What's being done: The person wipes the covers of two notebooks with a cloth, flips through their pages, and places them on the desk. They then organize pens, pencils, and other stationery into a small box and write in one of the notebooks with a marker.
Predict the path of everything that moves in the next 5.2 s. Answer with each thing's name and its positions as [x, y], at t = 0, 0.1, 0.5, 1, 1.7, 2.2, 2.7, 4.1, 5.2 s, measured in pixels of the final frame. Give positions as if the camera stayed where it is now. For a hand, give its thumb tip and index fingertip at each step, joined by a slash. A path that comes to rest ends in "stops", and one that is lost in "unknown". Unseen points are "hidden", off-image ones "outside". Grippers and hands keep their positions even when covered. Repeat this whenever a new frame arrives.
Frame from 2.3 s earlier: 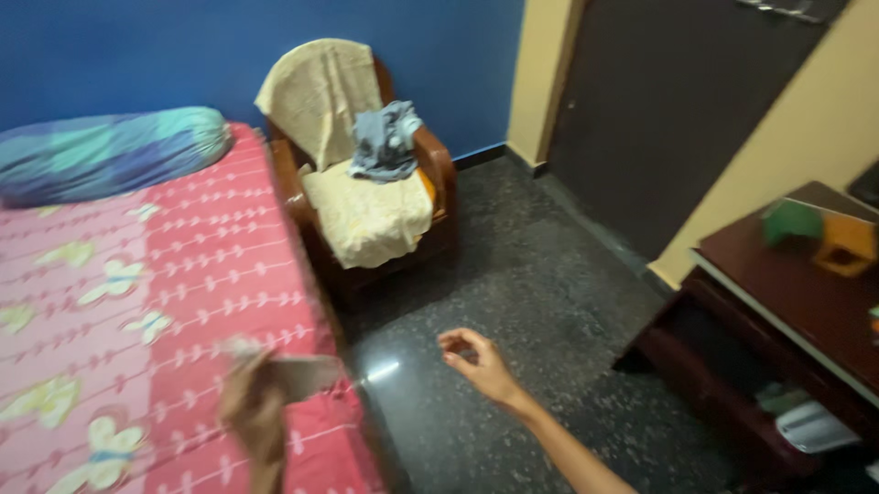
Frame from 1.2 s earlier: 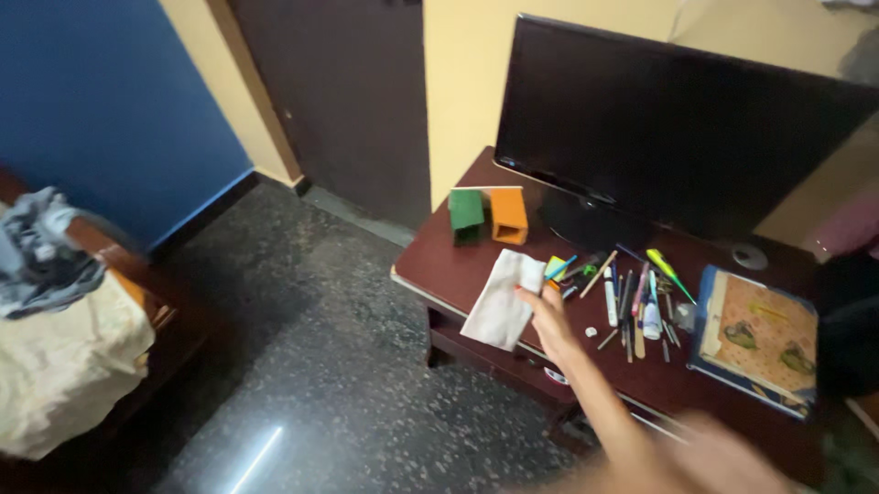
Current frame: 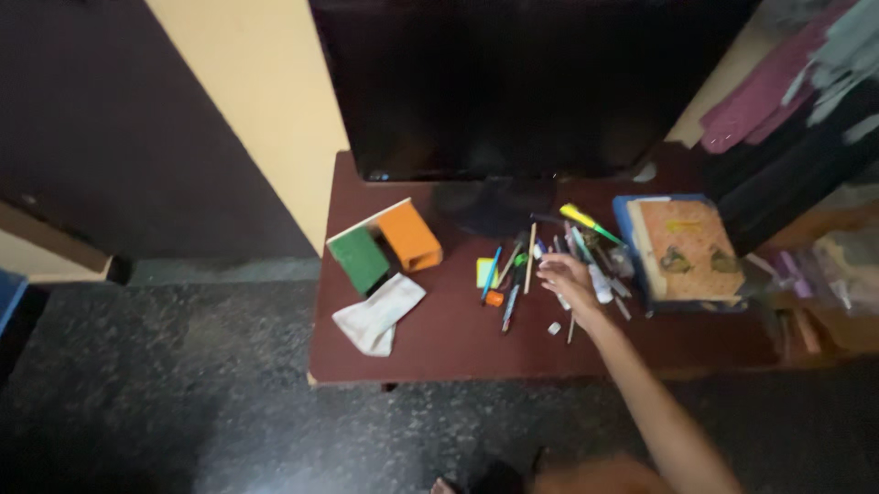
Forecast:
white cloth: [378, 316] [378, 316] [378, 316] [378, 316] [378, 316] [381, 316] [552, 262] [717, 216] [686, 222]
left hand: [587, 444]/[587, 466] [576, 386]/[577, 410] [606, 289]/[612, 278] [557, 261]/[550, 255] [376, 326]/[340, 308] [368, 318]/[345, 314] [566, 254]/[573, 244] [722, 279]/[685, 247] [680, 298]/[659, 246]
right hand: [543, 272]/[542, 261] [582, 265]/[581, 253] [724, 242]/[737, 232] [703, 234]/[738, 210] [688, 238]/[685, 227] [708, 257]/[704, 248] [649, 274]/[656, 231] [703, 221]/[703, 190] [680, 228]/[674, 199]

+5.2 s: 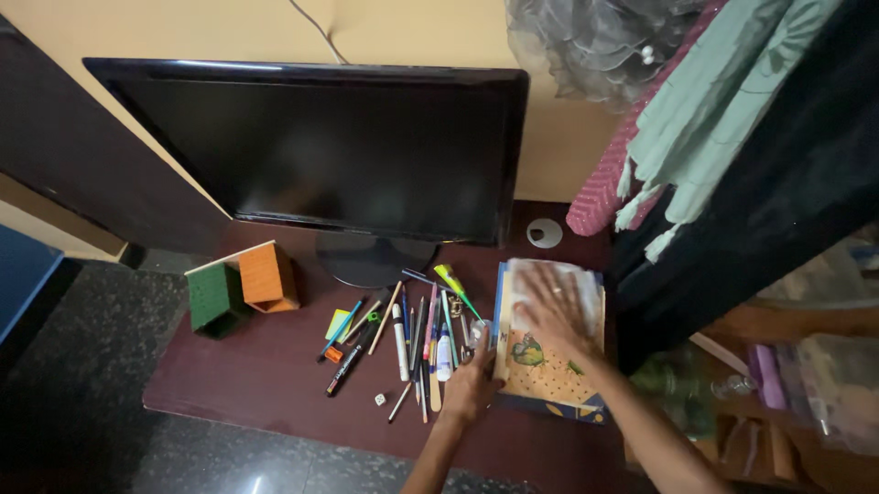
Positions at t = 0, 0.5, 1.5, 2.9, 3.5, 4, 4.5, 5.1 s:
white cloth: [554, 294] [548, 359] [577, 342] [536, 325] [574, 263] [647, 234] [516, 327] [538, 348]
orange patterned notebook: [549, 339] [549, 339] [549, 339] [555, 322] [559, 324] [572, 310] [535, 350] [513, 364]
left hand: [501, 384]/[482, 324] [493, 370]/[476, 319] [495, 369]/[493, 362] [524, 386]/[521, 364] [549, 361]/[533, 338] [553, 323]/[550, 294] [533, 352]/[520, 333] [510, 377]/[500, 359]
right hand: [519, 305]/[521, 271] [507, 383]/[494, 345] [548, 351]/[557, 311] [543, 346]/[532, 327] [599, 273]/[589, 271] [687, 217]/[675, 201] [537, 324]/[512, 317] [555, 327]/[536, 338]

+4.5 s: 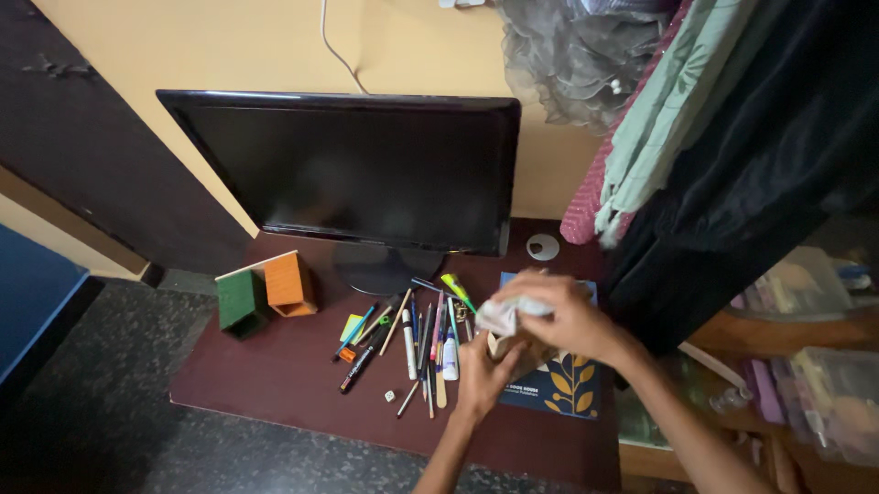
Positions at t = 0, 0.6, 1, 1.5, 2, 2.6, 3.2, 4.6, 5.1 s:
white cloth: [505, 314] [527, 335] [605, 321] [600, 327] [508, 330] [594, 292] [589, 334] [543, 289] [543, 289]
orange patterned notebook: [525, 343] [505, 354] [537, 340] [540, 334] [496, 356] [532, 342] [532, 325] [523, 358] [526, 361]
left hand: [523, 345]/[512, 330] [502, 367]/[494, 352] [521, 360]/[504, 351] [511, 358]/[505, 345] [500, 368]/[501, 350] [502, 373]/[503, 354] [529, 318]/[516, 319] [526, 370]/[512, 324] [503, 358]/[502, 323]
right hand: [524, 315]/[503, 308] [541, 320]/[525, 329] [612, 319]/[605, 307] [581, 329]/[571, 309] [518, 319]/[514, 313] [610, 294]/[606, 285] [587, 326]/[586, 314] [540, 355]/[544, 329] [549, 363]/[573, 314]

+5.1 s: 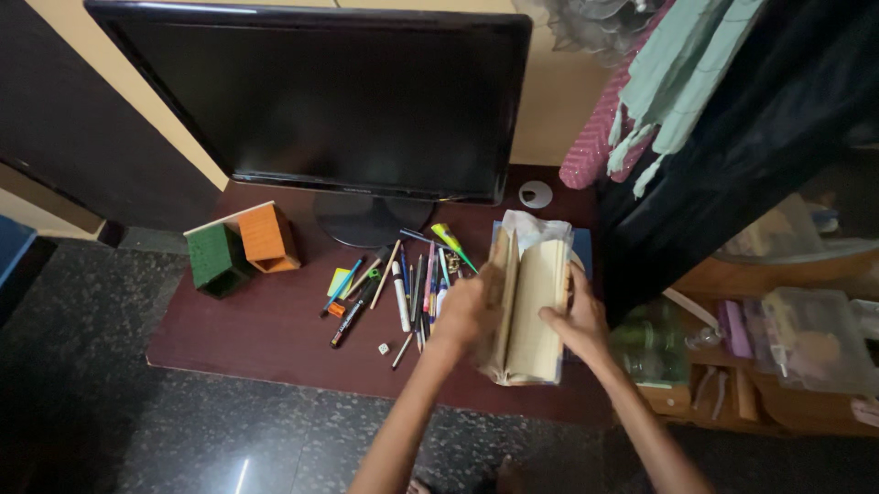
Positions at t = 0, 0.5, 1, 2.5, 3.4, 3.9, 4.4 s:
left hand: [499, 306]/[497, 271] [429, 297]/[429, 312] [435, 298]/[437, 300] [474, 306]/[449, 284] [424, 293]/[426, 300] [431, 313]/[426, 305] [431, 322]/[423, 307]
right hand: [545, 310]/[570, 260] [589, 322]/[609, 277] [569, 315]/[578, 289] [581, 308]/[582, 298] [494, 332]/[488, 315] [470, 356]/[478, 314] [457, 325]/[472, 285]

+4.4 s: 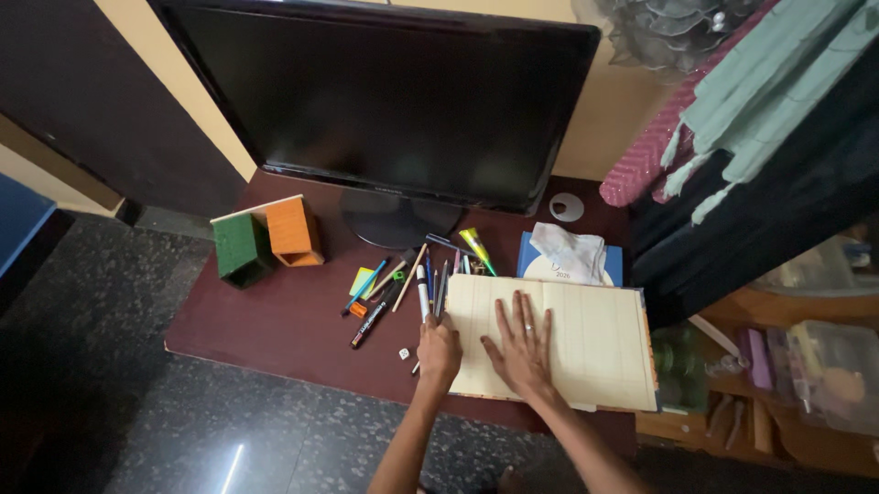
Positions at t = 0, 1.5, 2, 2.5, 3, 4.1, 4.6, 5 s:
red-bordered paper card: hidden hidden hidden hidden [511, 331] [546, 337] [560, 330] [551, 331]
white paper slip: hidden hidden hidden hidden hidden [505, 387] [518, 362] [526, 367]
left hand: [454, 333]/[446, 318] [448, 329]/[444, 316] [460, 341]/[453, 324] [483, 360]/[463, 318] [571, 368]/[549, 319] [498, 338]/[490, 314] [494, 354]/[488, 327] [523, 377]/[497, 320]
right hand: [482, 339]/[499, 300] [541, 338]/[528, 320] [523, 374]/[529, 337] [589, 376]/[619, 342] [606, 360]/[608, 339] [567, 344]/[581, 318] [543, 348]/[560, 330] [544, 354]/[603, 311]

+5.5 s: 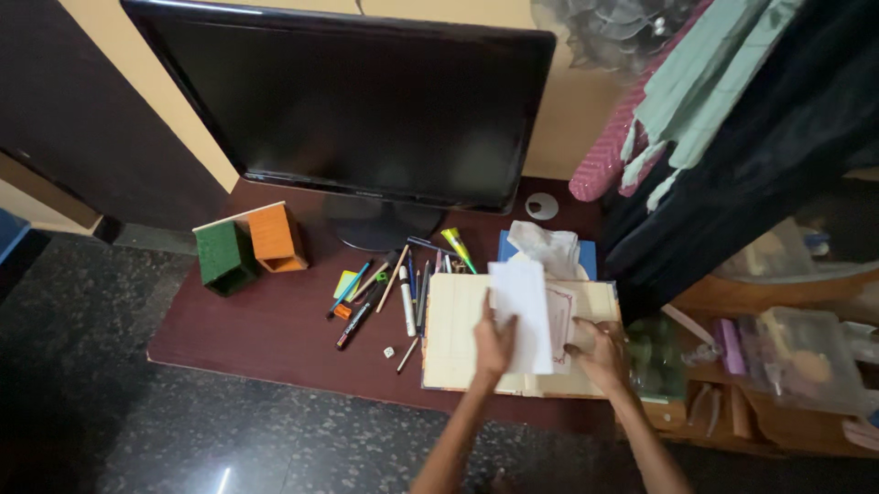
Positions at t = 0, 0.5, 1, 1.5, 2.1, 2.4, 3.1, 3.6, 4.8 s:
orange patterned notebook: [521, 336] [521, 336] [521, 336] [527, 332] [527, 324] [538, 322] [540, 317] [552, 318] [527, 324]
red-bordered paper card: [558, 324] [531, 314] [541, 318] [545, 326] [538, 326] hidden hidden hidden hidden
white paper slip: [522, 316] [566, 329] [577, 331] [581, 327] [567, 314] hidden hidden hidden hidden
left hand: [513, 316]/[487, 288] [523, 339]/[515, 313] [535, 356]/[539, 328] [447, 348]/[437, 326] [486, 320]/[476, 304] [526, 321]/[510, 298] [531, 309]/[523, 297] [553, 314]/[536, 301] [483, 317]/[474, 313]
right hand: [568, 350]/[579, 320] [573, 341]/[588, 320] [584, 347]/[594, 318] [602, 343]/[621, 328] [580, 331]/[592, 273] [555, 325]/[560, 268] [553, 319]/[566, 275] [553, 333]/[573, 285] [588, 318]/[592, 302]

